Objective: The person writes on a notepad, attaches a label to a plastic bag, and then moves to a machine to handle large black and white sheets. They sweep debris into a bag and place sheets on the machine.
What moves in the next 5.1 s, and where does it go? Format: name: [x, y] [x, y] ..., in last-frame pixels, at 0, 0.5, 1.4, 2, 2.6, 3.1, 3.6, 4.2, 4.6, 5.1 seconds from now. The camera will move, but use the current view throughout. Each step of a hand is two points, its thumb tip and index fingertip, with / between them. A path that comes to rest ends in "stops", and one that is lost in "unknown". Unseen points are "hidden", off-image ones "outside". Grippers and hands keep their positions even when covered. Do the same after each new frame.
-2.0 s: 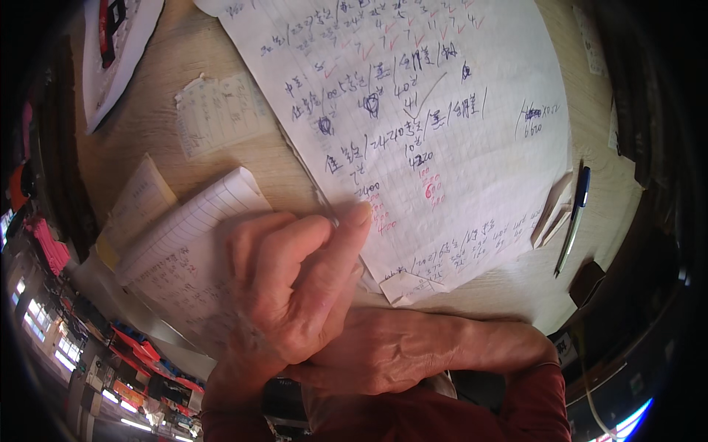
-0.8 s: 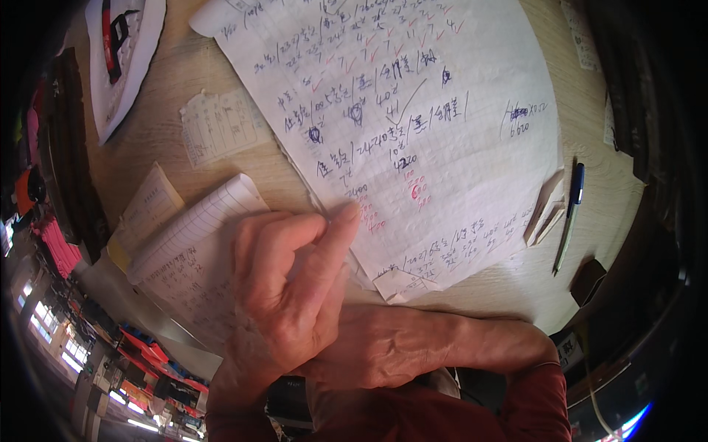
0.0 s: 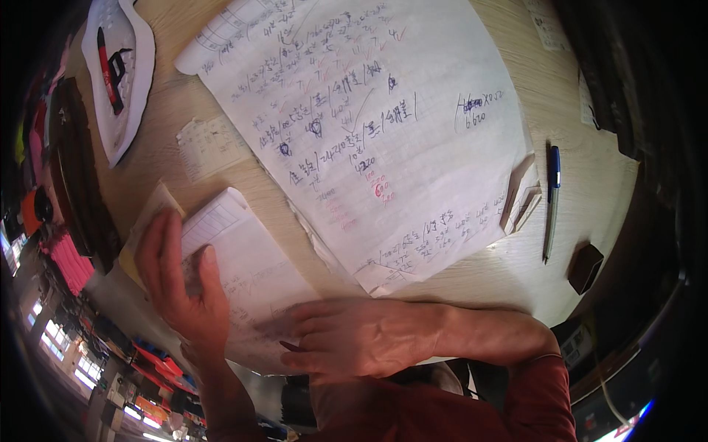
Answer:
white notepad with folded-back pages: [252, 278] [255, 278] [259, 287] [257, 285] [269, 290] [274, 311] [273, 344] [355, 160] [366, 139] [337, 159]
thin red pen: [292, 347] [290, 348] [365, 329] [349, 341] [381, 358] [472, 314] [471, 291] [469, 290] stops
left hand: [202, 246]/[176, 212] [201, 241]/[172, 212] [201, 244]/[172, 214] [199, 245]/[167, 216] [207, 233]/[183, 210] [211, 231]/[195, 214] [180, 281]/[170, 249] outside outside [166, 242]/[134, 209]
right hand: [325, 384]/[289, 358] [320, 387]/[277, 354] [339, 327]/[328, 308] [330, 338]/[314, 322] [326, 332]/[314, 308] [463, 277]/[473, 261] [458, 271]/[469, 255] [452, 274]/[469, 252] [450, 272]/[466, 254] [456, 264]/[467, 245]

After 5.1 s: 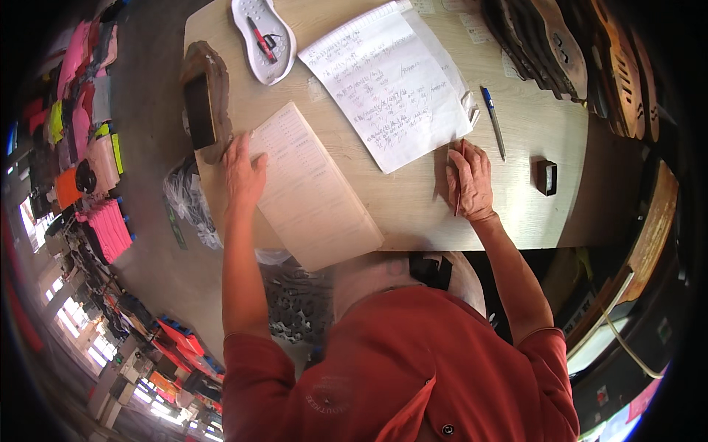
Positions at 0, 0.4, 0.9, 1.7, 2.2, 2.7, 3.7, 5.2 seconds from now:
white notepad with folded-back pages: [382, 91] [382, 91] [382, 91] [411, 99] [403, 113] [455, 205] [403, 80] [403, 80]
lined notepad with yellow cover: [310, 188] [310, 193] [318, 194] [308, 184] [312, 183] [350, 123] [397, 163] [397, 163]
thin red pen: [459, 180] [458, 180] [464, 181] [380, 33] [415, 51] [546, 166] hidden [299, 14]
pen with blue cap: [493, 122] [493, 122] [493, 122] [493, 122] [493, 122] [493, 122] [493, 122] [301, 2]
left hand: [264, 153]/[247, 128] [265, 158]/[251, 139] [275, 138]/[263, 137] [281, 135]/[272, 136] [278, 134]/[267, 135] [349, 46]/[334, 45] [320, 147]/[310, 128] [339, 132]/[326, 117]
right hand: [450, 169]/[452, 149] [451, 168]/[452, 150] [455, 168]/[456, 151] [393, 31]/[383, 27] [421, 50]/[413, 43] [516, 170]/[500, 140] [505, 62]/[511, 66] [310, 3]/outside

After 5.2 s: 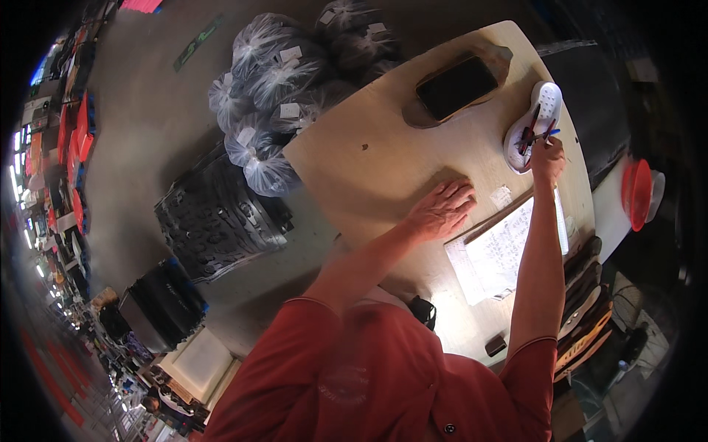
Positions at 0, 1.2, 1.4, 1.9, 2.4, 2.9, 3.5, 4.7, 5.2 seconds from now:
sole-shaped cutting die: hidden hidden hidden outside outside outside outside [484, 388] [583, 328]
left hand: [464, 217]/[472, 203] [448, 173]/[461, 166] [447, 159]/[460, 149] [360, 327]/[365, 324] [383, 310]/[384, 305] [359, 342]/[360, 335] [349, 355]/[350, 346] [444, 308]/[459, 302] [442, 311]/[459, 303]
right hand: [540, 136]/[548, 136] [418, 300]/[439, 306] [420, 299]/[443, 300] [381, 435]/[382, 439] [362, 441]/outside outside outside [472, 387]/[484, 379] [570, 328]/[579, 323]

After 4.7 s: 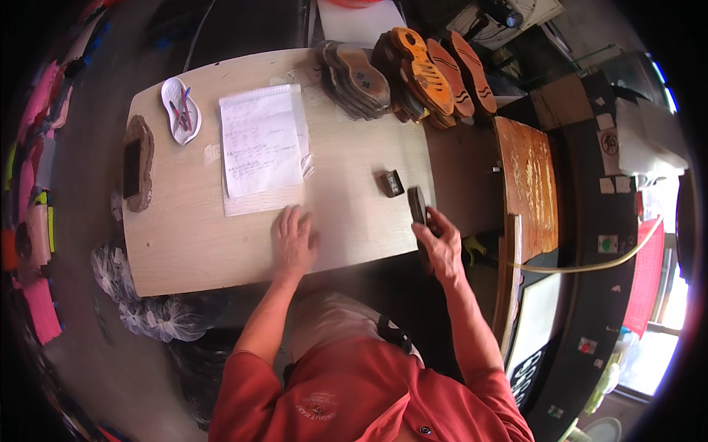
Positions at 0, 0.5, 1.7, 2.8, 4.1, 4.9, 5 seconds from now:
sole-shaped cutting die: [418, 212] [378, 66] [371, 75] stops
black sheet with a row of cutouts: [529, 376] [529, 376] [529, 376] [529, 376] hidden [517, 390] [520, 392]
left hand: [314, 234]/[309, 216] [321, 237]/[313, 216] [318, 234]/[311, 214] [329, 252]/[320, 233] [366, 249]/[370, 235] [354, 229]/[357, 218] [364, 236]/[364, 227]
right hand: [414, 228]/[427, 208] [376, 84]/[391, 71] [386, 245]/[396, 228] [501, 376]/[509, 378] [510, 406]/[515, 405] [506, 381]/[502, 390] [509, 380]/[502, 389]

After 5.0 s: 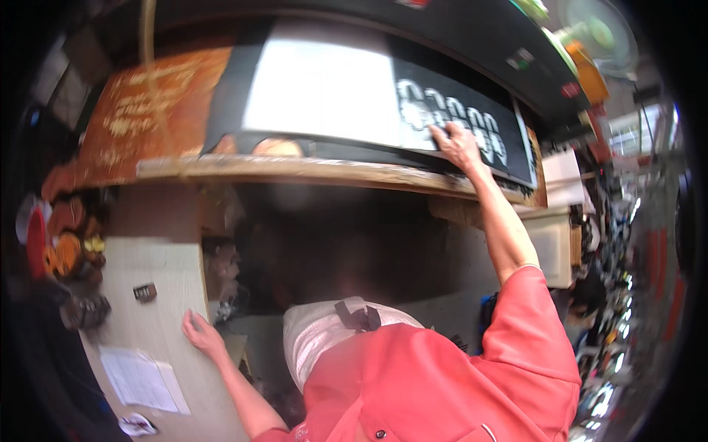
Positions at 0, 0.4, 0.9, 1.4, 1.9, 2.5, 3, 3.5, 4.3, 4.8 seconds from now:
black sheet with a row of cutouts: [459, 116] [477, 174] [479, 185] [480, 221] [520, 302] [533, 353] [573, 310] [593, 318] [596, 341] [549, 329]
left hand: [197, 313]/[190, 309] [325, 241]/[326, 234] [396, 253]/[388, 248] [435, 355]/[429, 345] [462, 359]/[451, 349] [527, 294]/[516, 286] [567, 243]/[558, 237] [592, 262]/[587, 256] [608, 299]/[605, 295] [528, 303]/[524, 298]
right hand: [431, 129]/[446, 137] [426, 282]/[435, 282] [444, 296]/[455, 272] [418, 317]/[423, 297] [481, 377]/[492, 366] [504, 388]/[511, 380] [548, 348]/[557, 338] [569, 353]/[576, 341] [589, 366]/[585, 365] [523, 366]/[520, 368]

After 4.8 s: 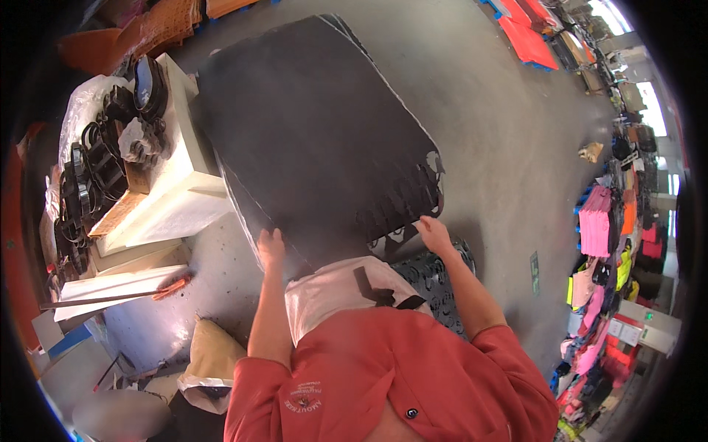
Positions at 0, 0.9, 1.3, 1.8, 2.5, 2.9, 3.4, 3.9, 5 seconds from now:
black sheet with a row of cutouts: [315, 138] [321, 128] [319, 130] [324, 128] [308, 93] [304, 113] [308, 133] [295, 154] [259, 167]
left hand: [276, 229]/[270, 234] [245, 204]/[237, 210] [250, 212]/[241, 220] [243, 211]/[242, 219] [226, 150]/[213, 145] [254, 211]/[242, 224] [257, 247]/[258, 254] [284, 253]/[281, 261] [332, 351]/[335, 346]
right hand: [415, 224]/[418, 218] [402, 162]/[417, 154] [408, 149]/[414, 148] [410, 144]/[413, 150] [419, 137]/[418, 136] [410, 161]/[414, 158] [411, 169]/[412, 175] [428, 183]/[432, 181] [287, 253]/[290, 249]

